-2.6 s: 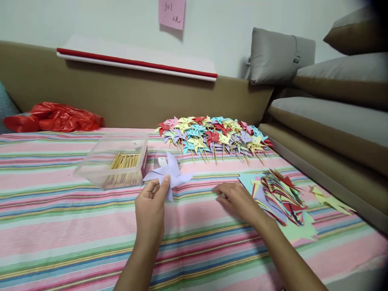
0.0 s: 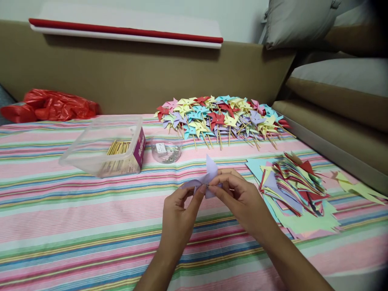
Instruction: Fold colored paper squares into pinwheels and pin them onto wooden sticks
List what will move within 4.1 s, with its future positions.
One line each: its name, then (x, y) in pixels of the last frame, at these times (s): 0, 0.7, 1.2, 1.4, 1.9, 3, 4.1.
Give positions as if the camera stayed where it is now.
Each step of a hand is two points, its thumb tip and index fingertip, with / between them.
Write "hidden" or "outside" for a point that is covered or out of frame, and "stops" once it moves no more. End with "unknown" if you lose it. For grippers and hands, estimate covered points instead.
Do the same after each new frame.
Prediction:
purple paper pinwheel: (205, 180) (210, 182) (210, 196) (210, 202) (208, 203) (206, 183) (206, 186)
left hand: (204, 189)/(207, 197) (205, 190)/(207, 183) (199, 199)/(209, 191) (195, 203)/(210, 197) (198, 202)/(208, 195) (203, 192)/(199, 184) (196, 190)/(203, 195)
right hand: (211, 185)/(209, 188) (212, 186)/(209, 182) (215, 189)/(216, 190) (218, 193)/(216, 193) (216, 193)/(212, 193) (209, 185)/(209, 187) (208, 187)/(202, 182)

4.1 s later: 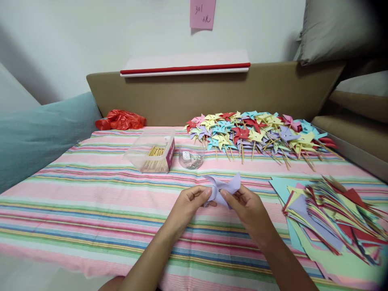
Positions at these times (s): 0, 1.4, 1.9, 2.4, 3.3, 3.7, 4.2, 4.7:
purple paper pinwheel: (221, 189) (229, 181) (240, 174) (241, 177) (214, 202) (213, 201) (212, 204) (209, 208)
wooden stick: hidden hidden (196, 133) (209, 189) (200, 196) (204, 197) (206, 200) (201, 199)
left hand: (211, 189)/(217, 196) (166, 138)/(162, 144) (196, 141)/(195, 146) (213, 183)/(215, 177) (195, 199)/(197, 203) (203, 206)/(199, 207) (204, 211)/(203, 210) (198, 210)/(199, 207)
right hand: (222, 191)/(219, 187) (231, 179)/(225, 180) (242, 174)/(240, 174) (242, 177)/(236, 179) (214, 195)/(216, 198) (213, 195)/(214, 197) (213, 196)/(214, 198) (207, 202)/(208, 201)

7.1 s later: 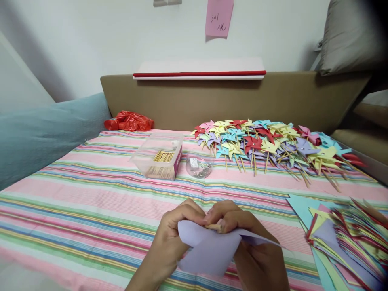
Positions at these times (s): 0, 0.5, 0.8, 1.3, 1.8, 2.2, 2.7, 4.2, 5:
purple paper pinwheel: (215, 245) (214, 248) (218, 252) (236, 194) (194, 167) (212, 162) (289, 87) (261, 123) (261, 123)
wooden stick: (212, 226) (207, 232) (210, 234) (218, 210) (201, 195) (224, 192) (291, 109) hidden hidden
left hand: (206, 234)/(206, 228) (201, 233)/(203, 232) (202, 233)/(205, 235) (216, 217)/(223, 220) (206, 196)/(207, 193) (208, 205)/(217, 212) (191, 208)/(196, 232) (225, 236)/(217, 250) (265, 236)/(262, 236)
right hand: (223, 228)/(219, 235) (217, 234)/(219, 236) (216, 233)/(221, 236) (236, 198)/(235, 193) (204, 210)/(201, 222) (231, 198)/(229, 206) (284, 115)/(284, 118) (365, 215)/(364, 214) outside

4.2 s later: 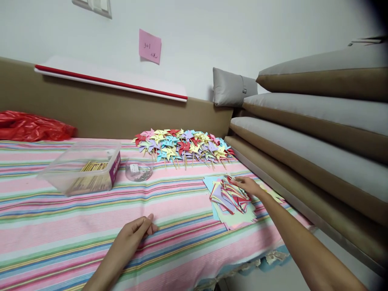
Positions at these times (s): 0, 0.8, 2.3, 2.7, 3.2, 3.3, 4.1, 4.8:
pale green paper square: hidden (248, 165) (152, 200) (165, 211) (162, 203) (163, 200) (161, 181) (160, 183)
left hand: (157, 216)/(154, 233) (178, 202)/(180, 206) (149, 198)/(152, 195) (158, 211)/(164, 209) (158, 205)/(162, 198) (160, 200)/(163, 192) (158, 185)/(162, 182) (161, 188)/(162, 186)
right hand: (232, 181)/(233, 181) (246, 167)/(244, 165) unknown

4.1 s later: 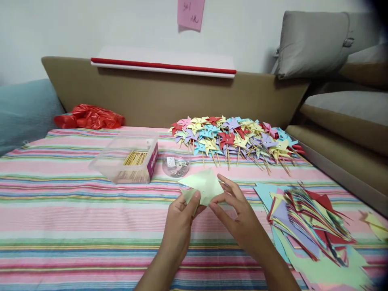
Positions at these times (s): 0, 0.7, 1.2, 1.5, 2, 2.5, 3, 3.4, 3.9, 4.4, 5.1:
pale green paper square: (203, 186) (202, 188) (210, 202) (217, 193) (209, 192) (202, 190) (194, 186) (198, 187) (202, 188) (204, 188) (207, 194)
left hand: (200, 192)/(205, 186) (203, 197)/(204, 191) (212, 209)/(209, 196) (210, 205)/(205, 187) (206, 196)/(203, 199) (200, 192)/(198, 198) (194, 189)/(193, 195) (198, 191)/(196, 197) (203, 195)/(198, 200) (206, 197)/(199, 201) (207, 201)/(199, 208)
right hand: (212, 204)/(209, 208) (207, 198)/(208, 204) (210, 204)/(207, 198) (217, 191)/(212, 188) (212, 192)/(207, 186) (221, 190)/(218, 183) (205, 202)/(204, 202) (205, 200)/(203, 200) (207, 197)/(208, 201) (208, 196)/(209, 201) (209, 203)/(207, 193)

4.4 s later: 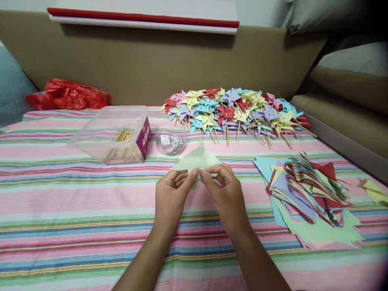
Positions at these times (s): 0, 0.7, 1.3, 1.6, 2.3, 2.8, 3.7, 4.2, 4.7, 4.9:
pale green paper square: (199, 162) (202, 168) (207, 173) (207, 172) (212, 175) (207, 170) (206, 173) (206, 169) stops
left hand: (200, 171)/(193, 176) (202, 174)/(193, 182) (195, 172)/(199, 175) (195, 170)/(202, 177) (206, 183)/(206, 174) (191, 167)/(201, 175) (198, 175)/(200, 175) (196, 174)/(196, 167) (200, 177)/(201, 175) (202, 180)/(202, 168)
right hand: (203, 170)/(204, 176) (204, 177)/(202, 168) (203, 177)/(200, 171) (206, 176)/(201, 171) (203, 175)/(200, 169) (204, 174)/(201, 169) (202, 176)/(200, 170) (203, 173)/(201, 168) (202, 174)/(199, 174) (207, 171)/(203, 170)

